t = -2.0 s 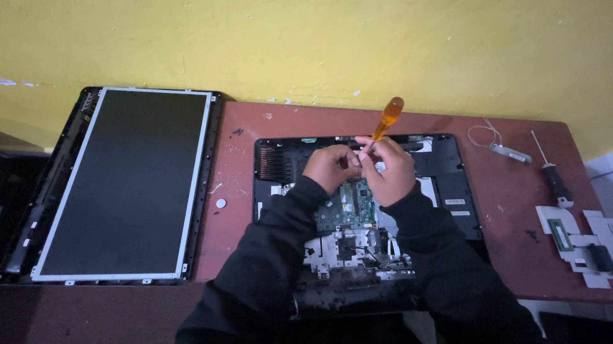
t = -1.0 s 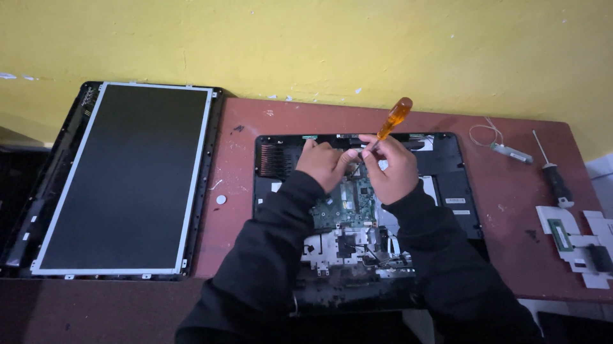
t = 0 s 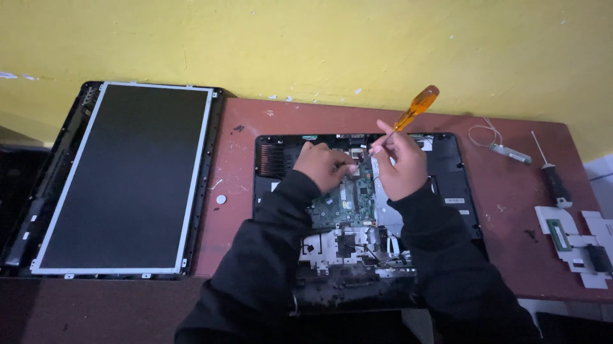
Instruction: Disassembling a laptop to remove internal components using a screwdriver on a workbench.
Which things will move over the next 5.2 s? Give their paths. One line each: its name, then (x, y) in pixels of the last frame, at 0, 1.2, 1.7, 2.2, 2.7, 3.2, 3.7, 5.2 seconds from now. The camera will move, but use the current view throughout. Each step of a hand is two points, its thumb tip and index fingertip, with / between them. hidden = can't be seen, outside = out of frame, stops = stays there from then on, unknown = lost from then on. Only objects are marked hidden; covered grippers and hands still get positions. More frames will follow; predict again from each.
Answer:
orange-handled screwdriver: (404, 119) (424, 127) (424, 127) (429, 115) (345, 156) (340, 155) (315, 218) (429, 117)
small white wireless card: hidden (359, 175) (359, 175) (359, 175) (355, 173) hidden hidden (222, 183)
left hand: (355, 167)/(352, 165) (209, 215)/(204, 210) (213, 234)/(210, 232) (217, 236)/(210, 229) (256, 236)/(259, 227) (256, 234)/(263, 227) (312, 276)/(307, 248) (298, 238)/(302, 222)
right hand: (381, 145)/(381, 120) (385, 146)/(387, 129) (385, 146)/(386, 131) (400, 143)/(391, 137) (353, 184)/(358, 172) (349, 178)/(354, 161) (334, 250)/(333, 245) (417, 142)/(410, 131)

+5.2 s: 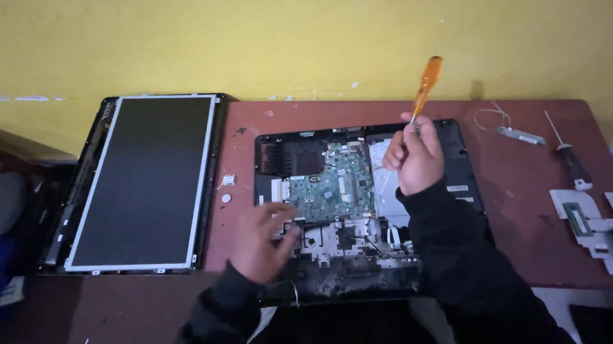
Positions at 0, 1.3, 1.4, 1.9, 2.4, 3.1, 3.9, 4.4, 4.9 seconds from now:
orange-handled screwdriver: (420, 100) (500, 94) (510, 96) (478, 106) (479, 108) (461, 105) (438, 99) (452, 93) (440, 100)
left hand: (298, 228)/(301, 212) (310, 240)/(311, 222) (311, 240)/(311, 223) (311, 240)/(312, 223) (311, 240)/(312, 223) (413, 168)/(416, 145) (427, 153)/(420, 145) (432, 143)/(432, 137) (417, 147)/(419, 141)
right hand: (410, 126)/(403, 116) (474, 105)/(491, 88) (479, 107)/(502, 90) (458, 120)/(470, 107) (459, 123)/(472, 104) (447, 120)/(453, 91) (420, 123)/(424, 119) (432, 123)/(434, 120) (419, 121)/(425, 121)

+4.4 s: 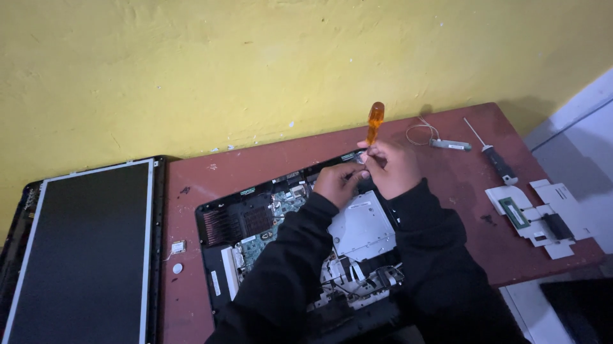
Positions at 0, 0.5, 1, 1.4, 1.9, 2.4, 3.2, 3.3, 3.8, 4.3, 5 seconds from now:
orange-handled screwdriver: (374, 127) (361, 140) (326, 192) (328, 198) (328, 193) (320, 200) (323, 189) (326, 185) (315, 189) (322, 179) (327, 176)
left hand: (370, 173)/(370, 166) (355, 182)/(356, 176) (322, 228)/(321, 219) (323, 229)/(325, 222) (324, 226)/(323, 220) (324, 228)/(321, 223) (328, 228)/(322, 216) (325, 225)/(328, 220) (327, 227)/(322, 222) (325, 224)/(324, 220) (309, 210)/(313, 214)
right hand: (363, 157)/(364, 154) (347, 162)/(353, 161) (316, 210)/(321, 211) (319, 217)/(324, 212) (321, 210)/(324, 211) (313, 213)/(308, 198) (322, 196)/(312, 165) (321, 198)/(312, 165) (311, 203)/(304, 197) (312, 205)/(306, 203) (315, 204)/(308, 204)

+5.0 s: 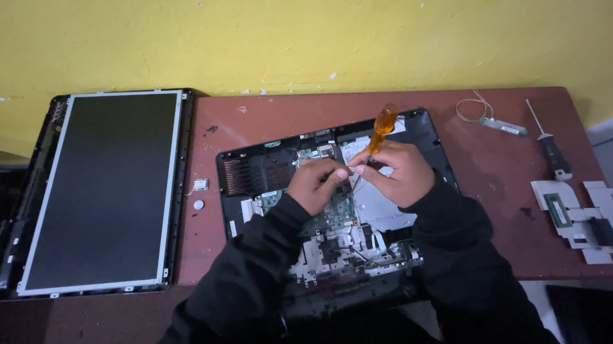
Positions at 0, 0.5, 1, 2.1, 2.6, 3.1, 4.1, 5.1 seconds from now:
orange-handled screwdriver: (378, 136) (386, 136) (441, 118) (425, 121) (441, 107) (442, 97) (439, 96) (416, 96)
left hand: (349, 171)/(351, 176) (351, 196)/(350, 189) (337, 170)/(334, 171) (201, 252)/(192, 245) (211, 256)/(203, 238) (320, 230)/(319, 212) (374, 148)/(382, 142) (394, 149)/(394, 144)
right hand: (359, 165)/(351, 163) (364, 162)/(356, 158) (390, 128)/(387, 128) (385, 130)/(382, 130) (402, 120)/(396, 121) (419, 123)/(413, 121) (413, 125)/(409, 123) (403, 132)/(398, 126)

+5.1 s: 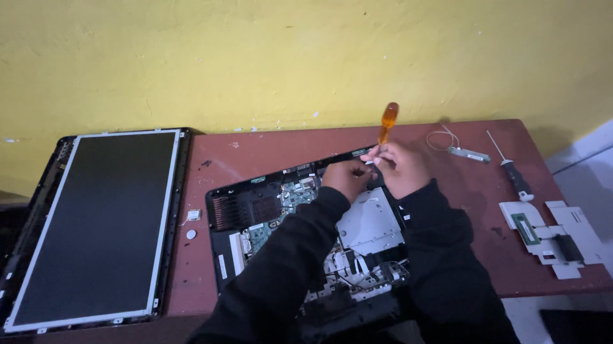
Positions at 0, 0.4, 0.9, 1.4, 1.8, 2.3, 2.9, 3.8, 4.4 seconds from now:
orange-handled screwdriver: (385, 128) (397, 127) (395, 126) (389, 127) (397, 125) (402, 125) (399, 132) (444, 132) (412, 134)
open black laptop chassis: (323, 248) (323, 248) (323, 248) (323, 248) (323, 248) (323, 248) (323, 248) (337, 232) (327, 243)
left hand: (372, 175)/(372, 170) (374, 174)/(370, 164) (376, 176)/(372, 169) (376, 180)/(369, 170) (366, 183)/(365, 170) (370, 183)/(366, 178) (195, 217)/(191, 220) (221, 267)/(221, 265) (189, 290)/(187, 284)
right hand: (376, 159)/(371, 154) (378, 156)/(373, 150) (375, 157)/(371, 148) (373, 158)/(369, 151) (379, 154)/(373, 149) (382, 154)/(377, 148) (379, 155)/(374, 155) (417, 147)/(417, 143) (388, 149)/(388, 144)

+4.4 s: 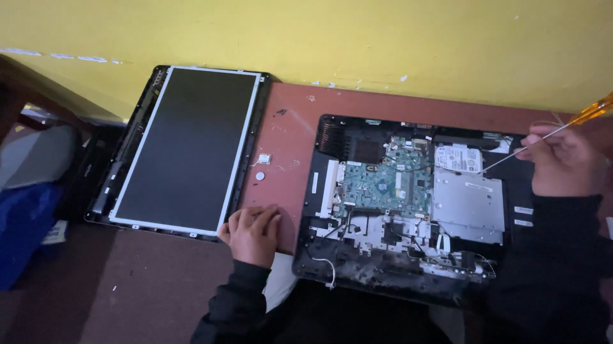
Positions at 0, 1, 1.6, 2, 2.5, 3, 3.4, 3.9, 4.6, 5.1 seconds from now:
orange-handled screwdriver: (573, 122) (597, 112) (597, 124) (586, 119) (585, 119) (581, 119) (581, 118) (580, 117) (571, 110) (572, 112)
left hand: (275, 216)/(274, 210) (268, 178)/(267, 177) (341, 221)/(345, 211) (340, 222)/(343, 213) (342, 219)/(344, 212) (342, 217)/(344, 213) (342, 218)/(344, 213) (341, 217)/(344, 212) (443, 180)/(446, 171) (510, 152)/(512, 144)
right hand: (529, 133)/(532, 127) (534, 135)/(537, 129) (554, 133)/(542, 140) (542, 135)/(532, 138) (543, 133)/(531, 139) (541, 134)/(527, 141) (541, 136)/(529, 141) (538, 136)/(529, 138) (523, 139)/(522, 133) (520, 142)/(521, 130)

